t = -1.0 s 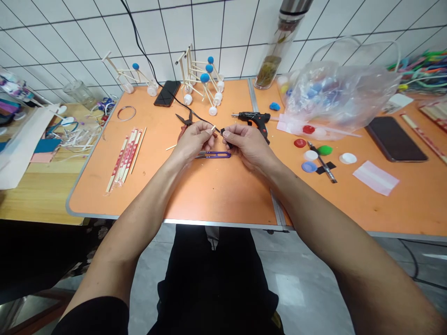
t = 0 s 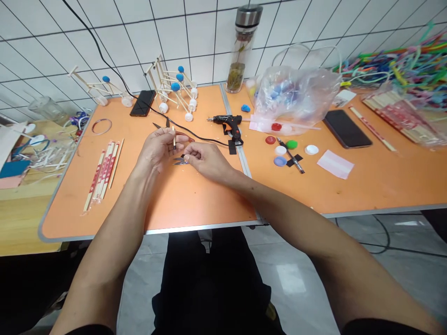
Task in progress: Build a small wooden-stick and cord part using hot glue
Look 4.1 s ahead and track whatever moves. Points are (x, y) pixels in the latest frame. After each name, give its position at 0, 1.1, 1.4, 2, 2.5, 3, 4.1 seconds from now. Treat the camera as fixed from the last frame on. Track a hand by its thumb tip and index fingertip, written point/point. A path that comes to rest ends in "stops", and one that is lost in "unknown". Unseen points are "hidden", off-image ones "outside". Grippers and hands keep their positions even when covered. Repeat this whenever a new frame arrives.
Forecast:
short wooden stick with black tip: (174, 140) (178, 139) (179, 139) (179, 140) (184, 139) (189, 140) (184, 138)
flat black strip: (184, 156) (193, 146) (192, 147) (193, 148) (194, 140) (194, 140) (194, 151)
left hand: (178, 131)/(174, 133) (182, 131)/(175, 134) (183, 133)/(178, 135) (184, 134)/(179, 136) (188, 138)/(185, 138) (192, 141)/(189, 141) (188, 135)/(182, 141)
right hand: (187, 158)/(187, 162) (191, 150)/(194, 149) (190, 150)/(193, 149) (192, 150)/(193, 150) (193, 144)/(196, 143) (193, 144)/(197, 144) (195, 155)/(197, 156)

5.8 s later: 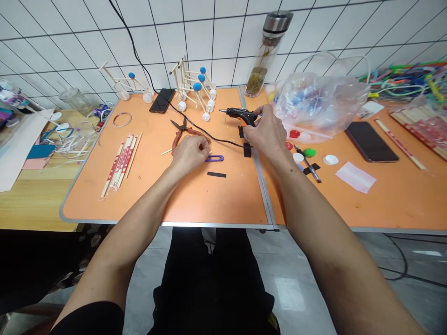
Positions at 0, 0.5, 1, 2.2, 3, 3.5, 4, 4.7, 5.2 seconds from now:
black hot glue gun: (244, 115) (242, 111) (242, 111) (256, 99) (255, 99) (251, 100) (255, 100) (251, 97) (245, 101)
right hand: (246, 128)/(252, 115) (246, 128)/(250, 112) (243, 127)/(248, 111) (254, 114)/(261, 102) (252, 115)/(259, 102) (248, 113)/(256, 104) (246, 106)/(252, 115) (238, 101)/(247, 115) (238, 105)/(244, 118)

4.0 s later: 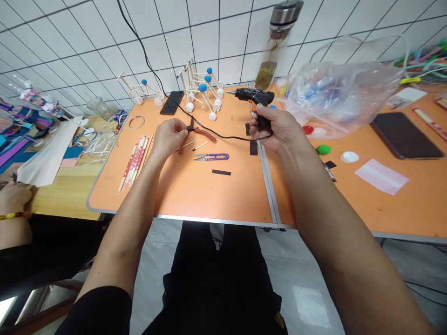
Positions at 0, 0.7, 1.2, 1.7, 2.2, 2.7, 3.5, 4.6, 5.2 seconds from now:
short wooden stick with black tip: (200, 145) hidden hidden hidden hidden (185, 131) (190, 135) stops
black hot glue gun: (257, 98) (253, 96) (250, 99) (252, 98) (252, 99) (251, 101) (231, 116) stops
red-handled pliers: (191, 128) (191, 128) (189, 129) (190, 129) (175, 132) stops
left hand: (185, 134)/(185, 132) (199, 143)/(202, 148) (177, 134)/(183, 133) (187, 136)/(185, 142) (172, 139)/(170, 142) (193, 133)/(189, 126) (200, 133)/(199, 135) stops
right hand: (251, 103)/(257, 112) (241, 100)/(252, 113) (240, 103)/(249, 116) (242, 103)/(250, 116) (242, 102)/(251, 117) (238, 104)/(249, 117) (220, 125)/(230, 128) (220, 129)/(225, 131) (220, 128)/(225, 130)

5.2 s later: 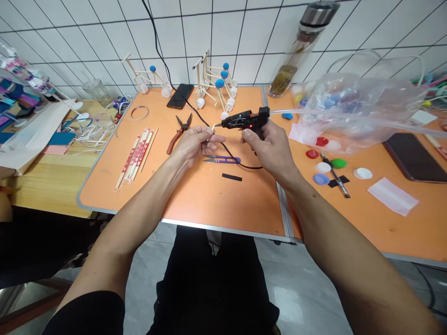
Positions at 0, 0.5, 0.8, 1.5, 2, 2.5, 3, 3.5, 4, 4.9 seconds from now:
black hot glue gun: (249, 120) (249, 120) (250, 120) (250, 120) (251, 120) (251, 119) (252, 119) (266, 118) (260, 126) (260, 129)
right hand: (241, 129)/(242, 132) (242, 129)/(241, 131) (243, 129)/(241, 130) (243, 128)/(241, 130) (242, 129)/(241, 128) (244, 128)/(242, 129) (242, 126)/(242, 127) (253, 121)/(257, 129) (260, 134)/(262, 130) (236, 173)/(235, 180)

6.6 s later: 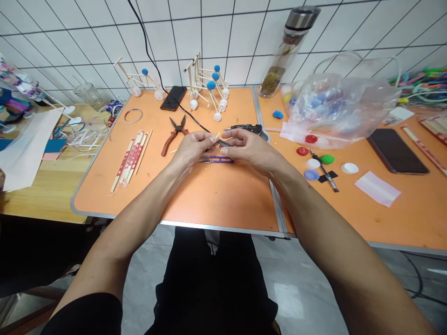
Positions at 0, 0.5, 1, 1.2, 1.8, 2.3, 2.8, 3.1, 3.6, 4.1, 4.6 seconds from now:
flat black strip: (223, 143) (221, 144) (226, 136) (227, 134) (225, 139) stops
right hand: (217, 152)/(223, 139) (218, 149)/(223, 148) (222, 141)/(228, 140) (221, 139)/(229, 142) (223, 144)/(227, 142) (215, 148)/(224, 146) (221, 143)/(226, 144) (220, 139)/(227, 141) (218, 136)/(228, 141) (221, 139)/(229, 141) (222, 139)/(227, 141)

